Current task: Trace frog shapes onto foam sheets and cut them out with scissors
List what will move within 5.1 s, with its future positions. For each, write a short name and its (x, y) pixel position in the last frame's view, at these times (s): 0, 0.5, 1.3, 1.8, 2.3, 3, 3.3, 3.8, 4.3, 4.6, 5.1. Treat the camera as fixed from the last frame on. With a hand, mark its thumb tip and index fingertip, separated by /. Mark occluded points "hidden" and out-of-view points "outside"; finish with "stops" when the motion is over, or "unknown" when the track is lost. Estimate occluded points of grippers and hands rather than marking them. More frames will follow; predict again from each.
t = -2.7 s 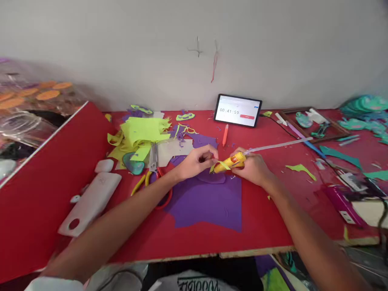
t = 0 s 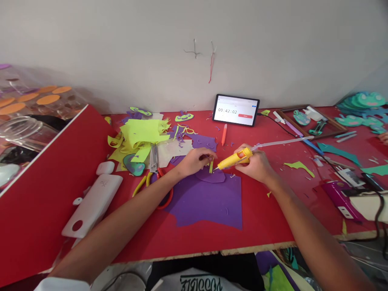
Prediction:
left hand: (212, 159)/(216, 159) (215, 160)/(216, 157) (213, 160)/(215, 160) (213, 161)/(215, 163) (212, 165)/(215, 166) (211, 166)/(214, 167) (211, 166)/(214, 167) (213, 163)/(218, 164) (209, 162)/(214, 162) stops

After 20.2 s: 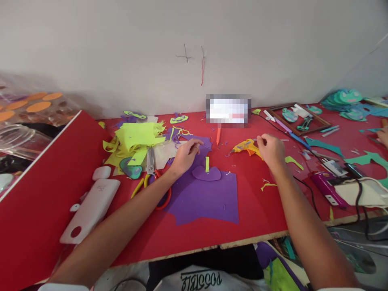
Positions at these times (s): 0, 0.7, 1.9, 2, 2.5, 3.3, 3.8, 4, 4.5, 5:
purple and lime foam cutout: (207, 174) (207, 174) (212, 161) (214, 159) (215, 155) (213, 170) (221, 147) (219, 147) (217, 152) (216, 154)
small lime foam loop: (207, 164) (207, 164) (215, 154) (217, 151) (218, 154) (202, 173) (214, 138) (212, 139) (214, 141) (213, 144)
left hand: (198, 146)/(203, 146) (195, 145)/(200, 146) (199, 143)/(202, 151) (199, 143)/(202, 151) (204, 150)/(206, 149) (209, 158)/(214, 159) (210, 162)/(212, 158) (213, 157)/(210, 158) (211, 153)/(205, 158) (211, 153)/(205, 159)
right hand: (259, 138)/(259, 144) (215, 173)/(217, 167) (221, 157)/(224, 159) (223, 155)/(225, 157) (224, 153)/(226, 155) (215, 162)/(214, 162) (229, 146)/(233, 146) (227, 148)/(231, 148) (223, 151)/(225, 151) (220, 154)/(222, 153)

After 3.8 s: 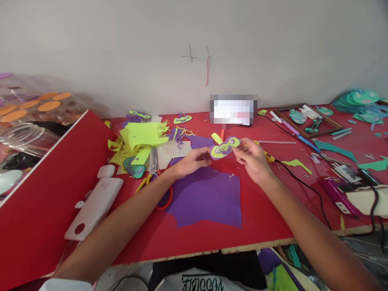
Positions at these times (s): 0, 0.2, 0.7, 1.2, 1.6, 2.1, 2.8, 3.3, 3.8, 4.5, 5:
purple and lime foam cutout: (225, 148) (223, 148) (221, 154) (220, 156) (220, 158) (219, 159) (219, 157) stops
small lime foam loop: (217, 139) (215, 139) (218, 142) (217, 145) (218, 147) (218, 147) (214, 147) stops
left hand: (213, 163)/(216, 159) (216, 158)/(213, 159) (214, 154)/(208, 159) (214, 154)/(208, 160) (215, 157)/(206, 162) (215, 157)/(206, 163) (213, 154)/(204, 161) stops
right hand: (233, 147)/(237, 147) (231, 149)/(235, 149) (226, 152)/(228, 152) (223, 156)/(225, 154) (224, 155)/(226, 157) (223, 155)/(226, 156) (238, 146)/(237, 148) (239, 145)/(239, 149) (237, 146)/(238, 151) (232, 150)/(233, 153) (231, 151)/(230, 156)

